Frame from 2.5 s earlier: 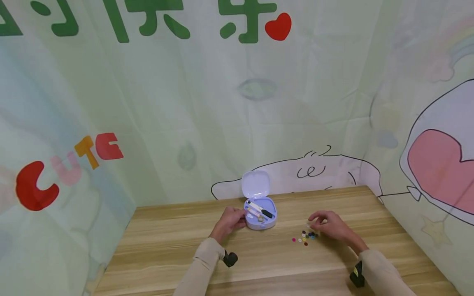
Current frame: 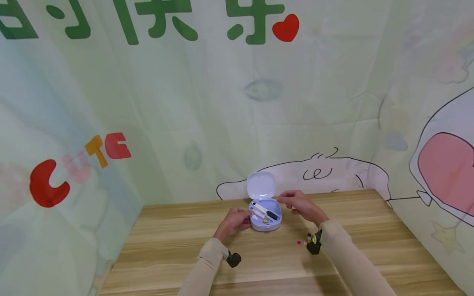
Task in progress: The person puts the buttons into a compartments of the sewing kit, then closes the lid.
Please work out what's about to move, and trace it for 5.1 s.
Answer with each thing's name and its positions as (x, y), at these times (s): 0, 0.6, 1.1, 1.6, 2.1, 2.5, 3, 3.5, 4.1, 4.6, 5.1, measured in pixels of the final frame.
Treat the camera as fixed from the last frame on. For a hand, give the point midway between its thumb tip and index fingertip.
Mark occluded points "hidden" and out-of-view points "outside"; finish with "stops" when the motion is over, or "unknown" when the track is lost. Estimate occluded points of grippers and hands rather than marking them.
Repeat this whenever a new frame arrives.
small gray button: (322, 238) (322, 238) (322, 238) (322, 238) (322, 238) (322, 238) (322, 238) (322, 237) (319, 234) (302, 218) (287, 207)
right hand: (268, 198) (266, 193) (275, 194) (289, 202) (303, 216) (310, 229) (311, 235) (311, 236) (310, 230) (293, 215) (279, 204)

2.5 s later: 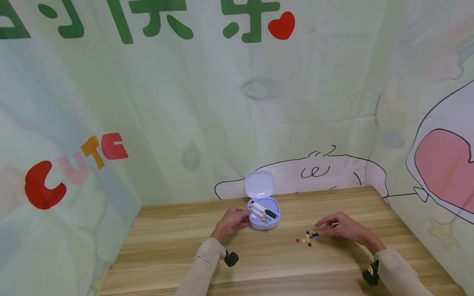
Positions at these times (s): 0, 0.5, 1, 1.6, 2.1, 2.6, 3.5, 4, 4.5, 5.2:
small gray button: (320, 236) (320, 235) (320, 235) (318, 232) (300, 216) (285, 205) (271, 200) (273, 205) stops
right hand: (308, 227) (309, 233) (309, 234) (308, 228) (291, 213) (277, 203) (262, 198) (265, 194) (278, 196) (294, 209)

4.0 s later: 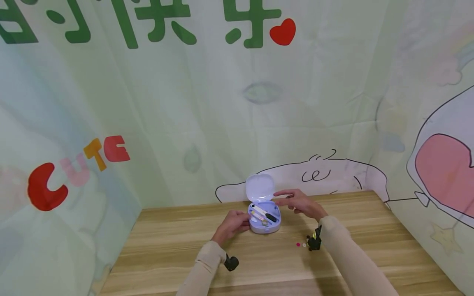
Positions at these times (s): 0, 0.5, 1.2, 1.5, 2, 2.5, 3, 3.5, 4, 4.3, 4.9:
small navy button: (318, 238) (318, 238) (318, 238) (318, 238) (318, 238) (317, 238) (319, 239) (320, 239) (311, 228) (301, 219) (284, 209)
right hand: (266, 197) (279, 199) (295, 213) (300, 221) (306, 233) (307, 238) (309, 240) (309, 238) (301, 224) (291, 216) (276, 207)

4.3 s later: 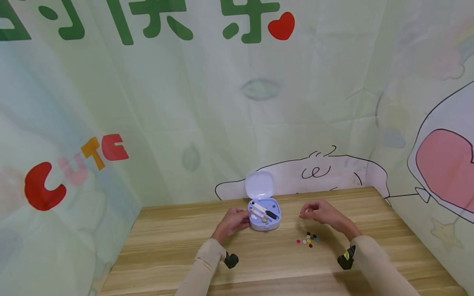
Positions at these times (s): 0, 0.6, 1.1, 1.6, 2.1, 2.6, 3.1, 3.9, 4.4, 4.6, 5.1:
small navy button: (301, 216) (284, 206) (277, 204) (275, 202) (271, 208) stops
right hand: (291, 213) (276, 204) (269, 202) (265, 200) (263, 196) (269, 194) (277, 196) (295, 214) (304, 228) (306, 233) (307, 239)

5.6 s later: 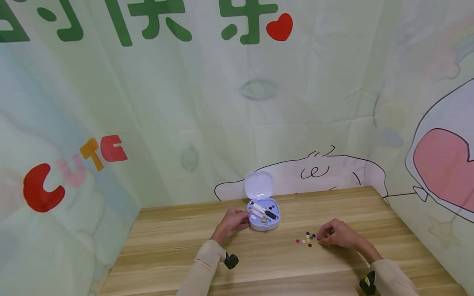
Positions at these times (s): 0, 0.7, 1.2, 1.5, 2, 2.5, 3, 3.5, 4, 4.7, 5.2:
small light blue button: (318, 239) (318, 239) (318, 239) (313, 234) (298, 219) (283, 204) (273, 197) (267, 198) (264, 204) stops
right hand: (308, 239) (308, 239) (308, 238) (304, 231) (288, 216) (274, 201) (266, 196) (260, 197) (257, 193) (264, 191) (275, 193)

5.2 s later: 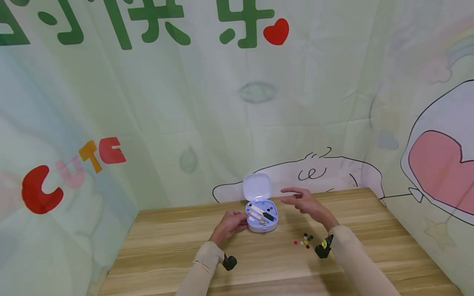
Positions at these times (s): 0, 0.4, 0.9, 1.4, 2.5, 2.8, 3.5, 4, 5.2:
small dark green button: (312, 237) (312, 237) (312, 237) (312, 237) (312, 237) (312, 237) (312, 238) (310, 235) (282, 208)
right hand: (273, 195) (283, 198) (292, 205) (298, 218) (301, 236) (301, 237) (302, 239) (301, 233) (274, 206)

